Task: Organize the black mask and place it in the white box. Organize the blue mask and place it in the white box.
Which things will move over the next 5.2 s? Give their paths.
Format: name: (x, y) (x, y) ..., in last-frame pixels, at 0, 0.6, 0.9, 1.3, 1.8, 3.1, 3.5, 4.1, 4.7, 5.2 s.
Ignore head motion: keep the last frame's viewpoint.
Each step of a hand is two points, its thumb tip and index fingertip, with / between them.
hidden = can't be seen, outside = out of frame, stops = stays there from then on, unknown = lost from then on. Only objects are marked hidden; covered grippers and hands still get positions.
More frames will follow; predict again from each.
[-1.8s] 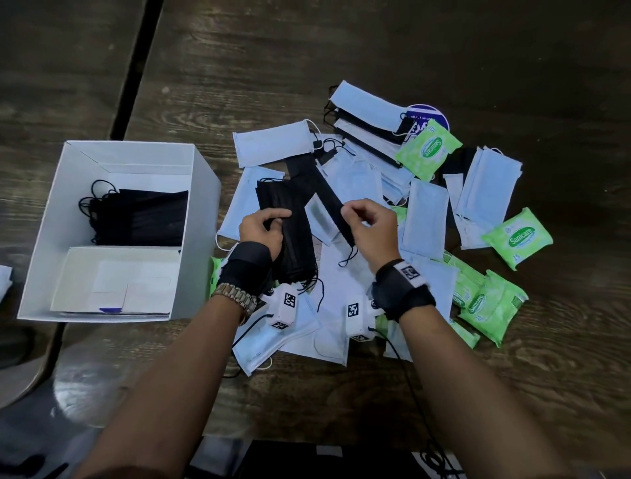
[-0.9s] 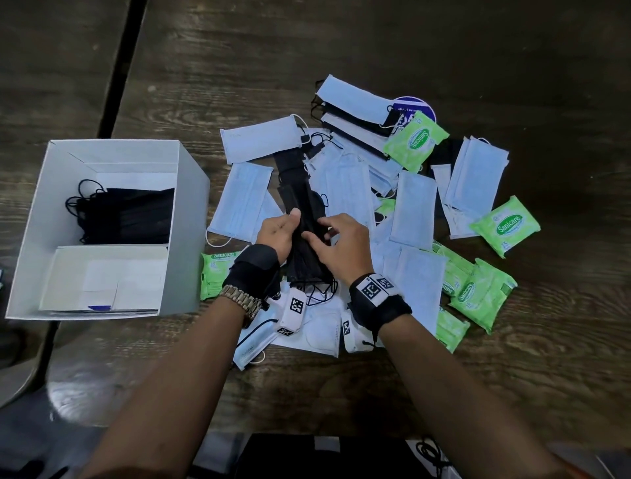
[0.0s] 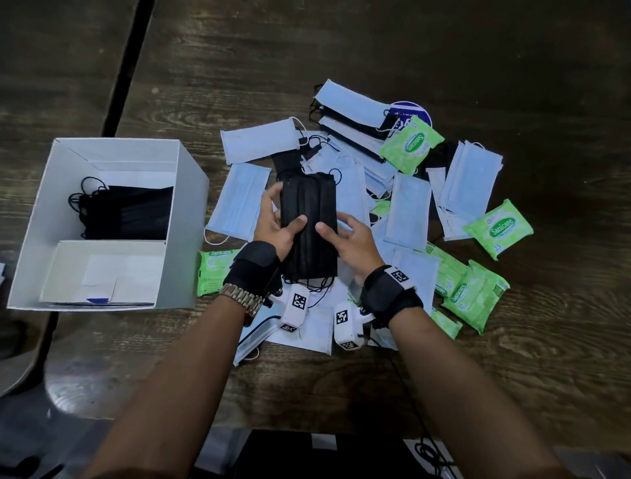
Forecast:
stack of black masks: (309, 223) (315, 208) (293, 205) (189, 183) (160, 213) (132, 214) stops
stack of blue masks: (258, 332) (258, 332) (258, 332) (258, 332) (258, 332) (258, 332) (261, 316) (272, 308) (283, 266) (272, 238)
left hand: (303, 218)/(286, 189) (300, 217)/(291, 194) (268, 191)/(251, 167) (131, 182)/(135, 168) (109, 219)/(106, 215) (176, 161)/(181, 160) (276, 280)/(270, 268) (276, 279)/(277, 281) (289, 260)/(283, 256) (273, 226)/(246, 182)
right hand: (319, 224)/(328, 217) (328, 221)/(326, 211) (306, 196)/(298, 187) (220, 178)/(202, 185) (158, 193)/(150, 191) (252, 190)/(255, 191) (298, 271)/(299, 270) (299, 268)/(300, 269) (314, 222)/(316, 227) (363, 200)/(366, 203)

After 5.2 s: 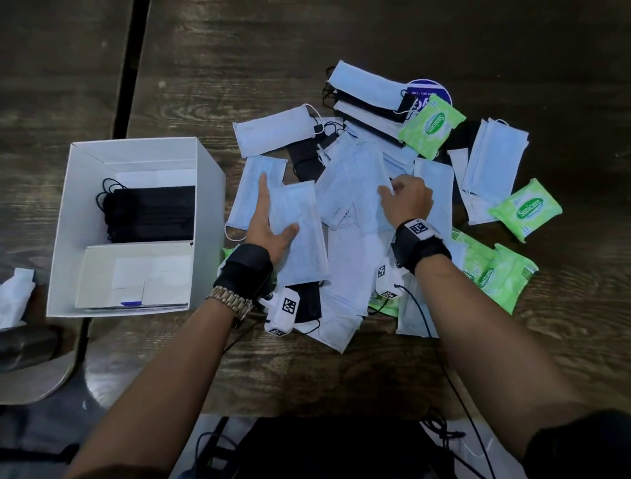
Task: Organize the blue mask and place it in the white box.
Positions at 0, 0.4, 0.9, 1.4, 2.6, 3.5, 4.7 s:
stack of blue masks: (298, 233) (309, 223) (312, 223) (304, 219) (289, 216) (283, 226) (257, 204)
black mask: (307, 301) (307, 301) (307, 301) (318, 279) (326, 286) (297, 310) (297, 310)
left hand: (297, 221)/(268, 178) (309, 192)/(320, 207) (296, 205)/(299, 226) (280, 200)/(287, 210) (265, 181)/(259, 183) (278, 215)/(286, 207) (240, 189)/(252, 172)
right hand: (385, 188)/(389, 191) (356, 212)/(363, 209) (336, 273)/(338, 250) (324, 276)/(337, 244) (320, 267)/(320, 256) (345, 180)/(359, 193) (279, 178)/(284, 179)

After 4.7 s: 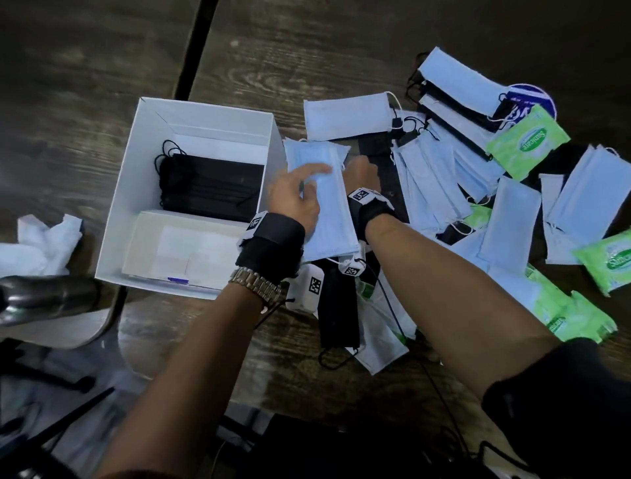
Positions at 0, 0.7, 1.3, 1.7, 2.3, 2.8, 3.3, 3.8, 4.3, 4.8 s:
stack of blue masks: (323, 200) (334, 206) (360, 214) (339, 221) (324, 220) (361, 238) (390, 220) (392, 241) (386, 226) (380, 221)
left hand: (310, 181)/(327, 164) (315, 200)/(338, 189) (363, 196)/(357, 188) (334, 199)/(308, 164) (327, 211)/(334, 204) (364, 179)/(372, 207) (391, 197)/(377, 206) (392, 181)/(403, 212) (382, 203)/(377, 190) (379, 217)/(368, 168)
right hand: (345, 171)/(349, 172) (426, 160)/(443, 170) (373, 186)/(389, 197) (362, 207)/(391, 202) (365, 214)/(390, 194) (401, 199)/(403, 188) (397, 227)/(413, 232) (451, 205)/(441, 193) (393, 239)/(414, 236) (394, 208)/(408, 222)

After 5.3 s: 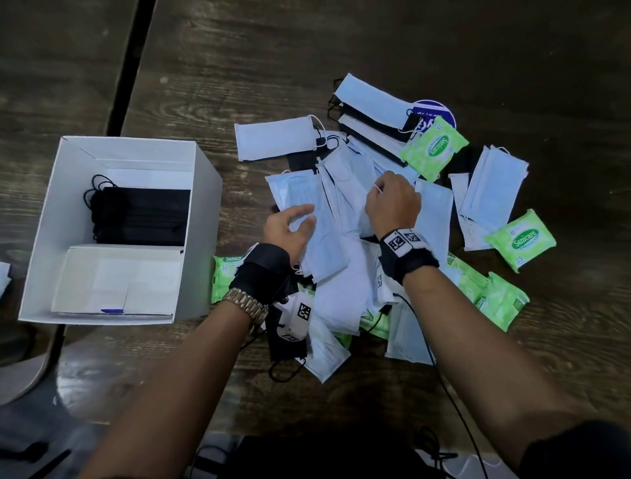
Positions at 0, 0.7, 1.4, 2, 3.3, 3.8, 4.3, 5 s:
stack of blue masks: (310, 223) (312, 225) (302, 234) (326, 227) (282, 233) (295, 212) (346, 243) (374, 253)
left hand: (312, 215)/(313, 208) (311, 218)/(307, 205) (299, 227)/(305, 220) (323, 217)/(316, 224) (269, 226)/(272, 213) (291, 196)/(293, 205) (340, 228)/(332, 188) (367, 241)/(374, 228)
right hand: (379, 191)/(377, 187) (367, 209)/(367, 211) (377, 178)/(381, 183) (348, 244)/(345, 236) (279, 140)/(282, 143) (317, 212)/(317, 213) (388, 228)/(393, 238) (464, 220)/(470, 229)

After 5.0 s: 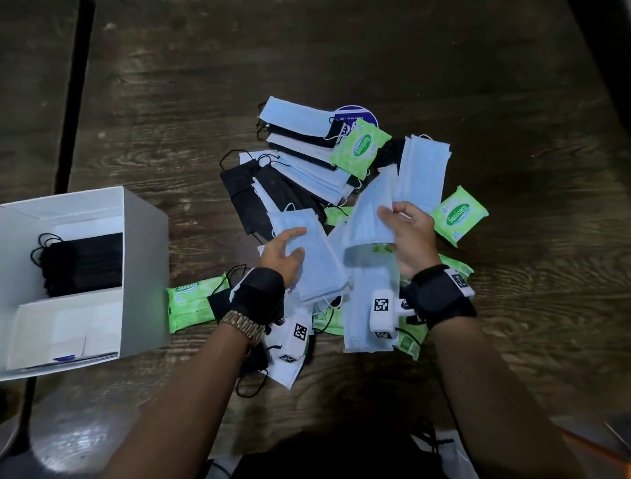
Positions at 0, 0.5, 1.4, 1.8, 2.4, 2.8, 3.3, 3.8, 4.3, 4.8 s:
stack of blue masks: (310, 255) (316, 248) (187, 239) (127, 260) (64, 306) (64, 315) (84, 325) (89, 325) (81, 326) (79, 323)
left hand: (300, 245)/(305, 232) (313, 239)/(308, 228) (152, 257)/(135, 224) (90, 279)/(64, 260) (8, 313)/(3, 294) (13, 310)/(24, 286) (53, 325)/(64, 303) (75, 341)/(84, 314) (58, 314)/(67, 306) (235, 242)/(236, 239)
right hand: (378, 209)/(386, 216) (330, 261)/(342, 265) (216, 244)/(224, 229) (167, 272)/(161, 239) (87, 297)/(79, 277) (91, 311)/(82, 288) (93, 304)/(99, 306) (82, 311)/(79, 302) (92, 314)/(100, 310) (250, 264)/(254, 261)

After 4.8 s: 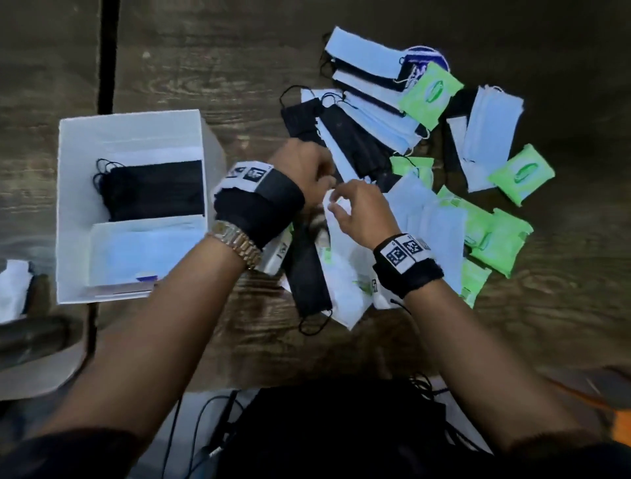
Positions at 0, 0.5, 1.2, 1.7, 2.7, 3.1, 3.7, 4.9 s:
small stack of blue masks: (441, 242) (441, 253) (437, 243) (411, 224) (395, 206) (333, 212) (317, 230) (315, 227)
black mask: (387, 183) (387, 183) (387, 183) hidden hidden (407, 200) (408, 201) (402, 206)
left hand: (331, 178)/(329, 176) (416, 257)/(406, 239) (409, 222)/(409, 226) (392, 210)/(382, 177) (393, 170)/(382, 197) (325, 203)/(306, 184) (309, 225)/(320, 214) (309, 206)/(309, 207)
right hand: (332, 206)/(333, 203) (439, 239)/(475, 237) (453, 226)/(450, 242) (438, 216)/(441, 241) (399, 194)/(405, 197) (373, 223)/(388, 243) (351, 246)/(378, 241) (352, 245)/(376, 244)

